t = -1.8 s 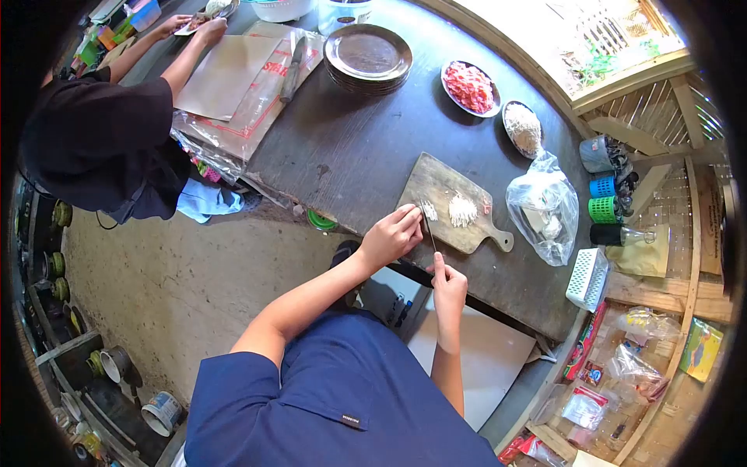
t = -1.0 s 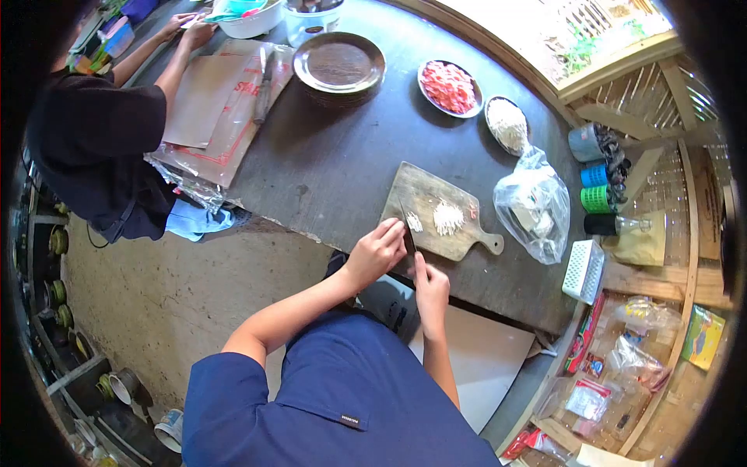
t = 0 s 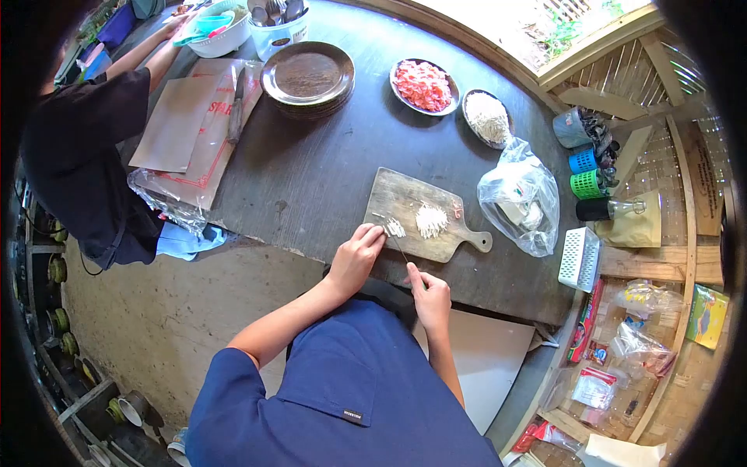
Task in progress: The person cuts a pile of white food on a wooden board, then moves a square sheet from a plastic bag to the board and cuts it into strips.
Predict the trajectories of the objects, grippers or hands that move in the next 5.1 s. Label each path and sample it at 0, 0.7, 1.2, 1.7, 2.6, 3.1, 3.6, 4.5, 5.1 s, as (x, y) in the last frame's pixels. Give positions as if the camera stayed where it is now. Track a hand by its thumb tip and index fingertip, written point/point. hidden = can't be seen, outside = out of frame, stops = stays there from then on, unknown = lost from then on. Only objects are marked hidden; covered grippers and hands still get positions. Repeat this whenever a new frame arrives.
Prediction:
right hand: (409, 265)/(408, 281) (410, 271)/(410, 287) (406, 264)/(406, 279) (403, 262)/(404, 278) (412, 271)/(410, 291) (421, 278)/(416, 301) (414, 278)/(419, 295) (413, 268)/(415, 285) (415, 268)/(414, 289)

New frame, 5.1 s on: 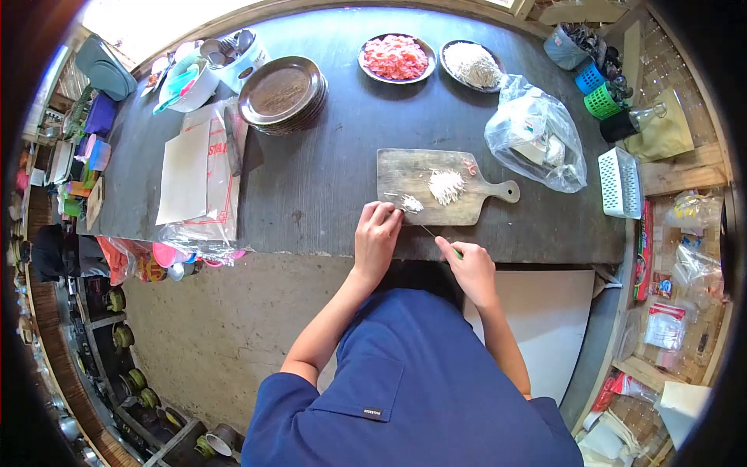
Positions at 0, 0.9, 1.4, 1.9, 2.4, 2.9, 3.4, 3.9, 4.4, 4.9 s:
green-handled knife: (427, 230) (418, 223) (448, 225) (424, 236) (403, 223) (442, 219) (432, 236) stops
left hand: (400, 219)/(398, 214) (401, 216)/(399, 210) (408, 209)/(407, 202) (377, 194)/(374, 188) (363, 204)/(358, 190) (407, 214)/(416, 202) (395, 223)/(397, 215) (405, 218)/(404, 210) stops
right hand: (438, 239)/(447, 261) (434, 234)/(438, 258) (464, 242)/(461, 266) (439, 246)/(443, 268) (422, 233)/(418, 257) (454, 235)/(444, 255) (446, 252)/(443, 267) (451, 251)/(452, 264) (452, 251)/(452, 265) (445, 251)/(454, 271)

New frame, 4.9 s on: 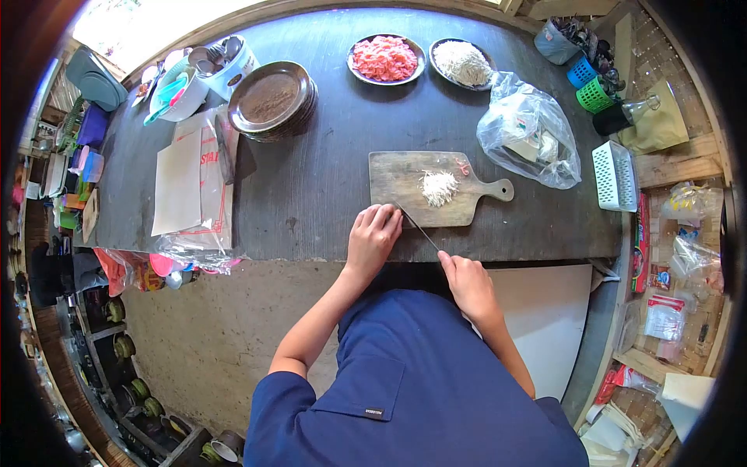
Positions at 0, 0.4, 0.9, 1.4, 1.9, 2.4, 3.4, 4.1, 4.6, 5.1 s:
green-handled knife: (426, 237) (422, 229) (419, 235) (412, 229) (480, 210) (465, 217) (467, 211) (481, 223) (476, 219) (465, 202)
left hand: (400, 222)/(399, 212) (400, 222)/(398, 211) (381, 215)/(377, 212) (352, 198)/(349, 186) (392, 208)/(387, 193) (429, 198)/(420, 175) (437, 201)/(429, 174) (434, 203)/(429, 175) (433, 93)/(429, 95) (446, 75)/(442, 81)
right hand: (441, 253)/(450, 272) (436, 248)/(446, 267) (435, 246)/(436, 264) (429, 244)/(427, 260) (482, 220)/(473, 231) (473, 223)/(470, 234) (474, 221)/(477, 230) (480, 230)/(481, 236) (475, 256)/(471, 255) (465, 225)/(471, 223)

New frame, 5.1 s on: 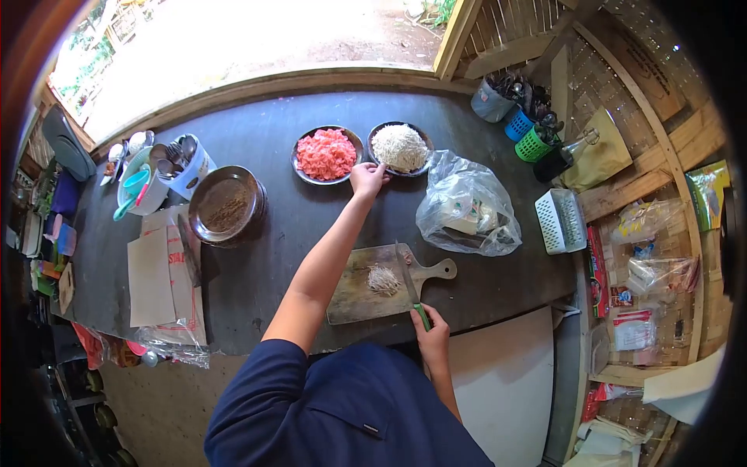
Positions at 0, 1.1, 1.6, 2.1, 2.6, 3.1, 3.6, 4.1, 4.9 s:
green-handled knife: (411, 288) (415, 291) (408, 299) (412, 300) (419, 296) (429, 210) (430, 173) (441, 174) (436, 179)
dark plate of white shredded food: (400, 148) (393, 176) stops
pile of white food strips: (383, 279) (387, 279) (390, 278) (389, 276) (398, 275) (408, 189) (401, 158) hidden hidden
left hand: (385, 162)/(382, 168) (381, 300)/(378, 270) (384, 294)/(386, 275) (387, 292)/(389, 275) (394, 287)/(398, 270) (402, 197)/(406, 184) (394, 166)/(393, 156) (397, 175)/(397, 156) (397, 175)/(393, 146)
right hand: (412, 310)/(418, 305) (432, 311)/(434, 304) (424, 312)/(426, 304) (427, 313)/(429, 304) (435, 309)/(437, 302) (445, 223)/(448, 220) (446, 186)/(450, 181) (460, 191)/(463, 184) (455, 202)/(461, 196)

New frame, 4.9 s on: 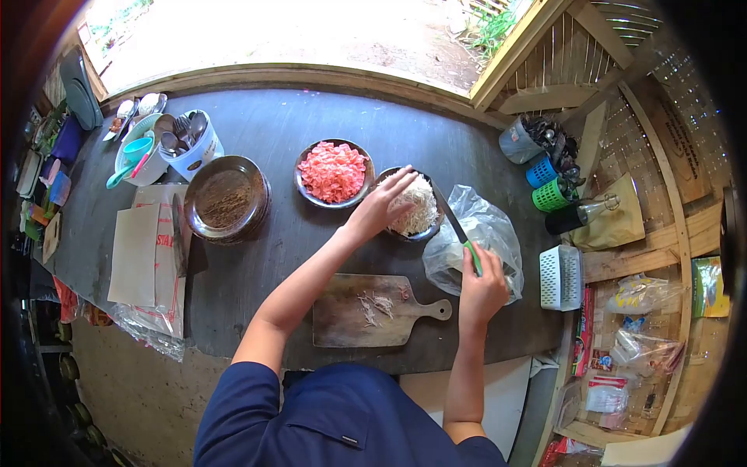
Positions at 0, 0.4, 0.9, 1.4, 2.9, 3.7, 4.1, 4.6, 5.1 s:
green-handled knife: (454, 223) (422, 297) (408, 337) (408, 332) (395, 341) (379, 338) (380, 338) (385, 336) (410, 301)
small clump of white food strips: (375, 307) (375, 307) (375, 307) (370, 307) (365, 315) (363, 315) (362, 311) (369, 308) (399, 270)
left hand: (413, 207)/(416, 175) (380, 216)/(381, 199) (367, 326)/(351, 283) (371, 324)/(344, 277) (373, 326)/(350, 288) (360, 328)/(357, 301) (359, 323)/(361, 310) (363, 317)/(366, 304) (390, 277)/(396, 264)
right hand: (468, 251)/(475, 245) (432, 331)/(440, 325) (415, 360)/(422, 354) (417, 346)/(421, 338) (407, 364)/(413, 357) (390, 359)/(396, 351) (392, 358)/(397, 350) (397, 356)/(401, 348) (423, 324)/(429, 316)

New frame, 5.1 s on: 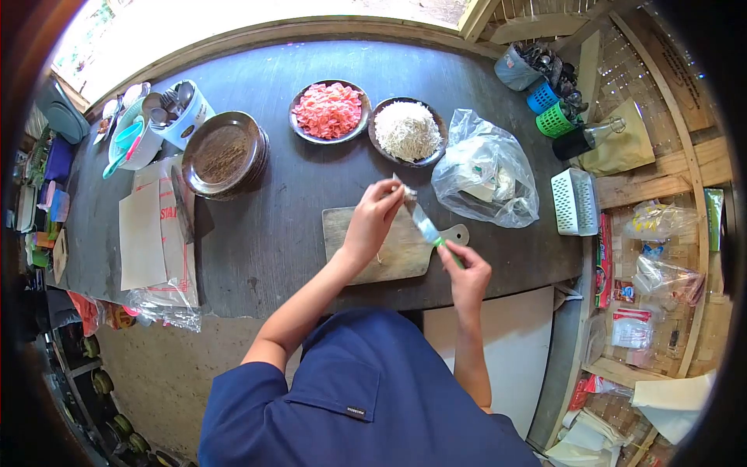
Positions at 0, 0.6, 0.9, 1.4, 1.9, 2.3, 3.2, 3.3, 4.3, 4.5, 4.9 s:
green-handled knife: (425, 225) (449, 134) (455, 159) (417, 253) (407, 264) (412, 266) (392, 271) (397, 264) (461, 230) (493, 251) (512, 254)
small clump of white food strips: (409, 194) (414, 116) hidden hidden hidden hidden hidden hidden hidden hidden hidden
left hand: (400, 201)/(405, 187) (404, 120)/(405, 109) (388, 131)/(389, 114) (374, 260)/(348, 220) (362, 246)/(340, 217) (363, 269)/(353, 243) (395, 275)/(368, 237) (400, 266)/(373, 227) (434, 177)/(437, 164) (464, 214)/(464, 209) (476, 191)/(483, 185)
right hand: (441, 248)/(447, 240) (464, 158)/(470, 152) (467, 188)/(476, 182) (432, 274)/(438, 267) (428, 286)/(433, 277) (428, 293)/(433, 284) (407, 293)/(411, 284) (412, 286)/(415, 276) (463, 258)/(461, 251) (490, 270)/(481, 264) (503, 278)/(497, 273)

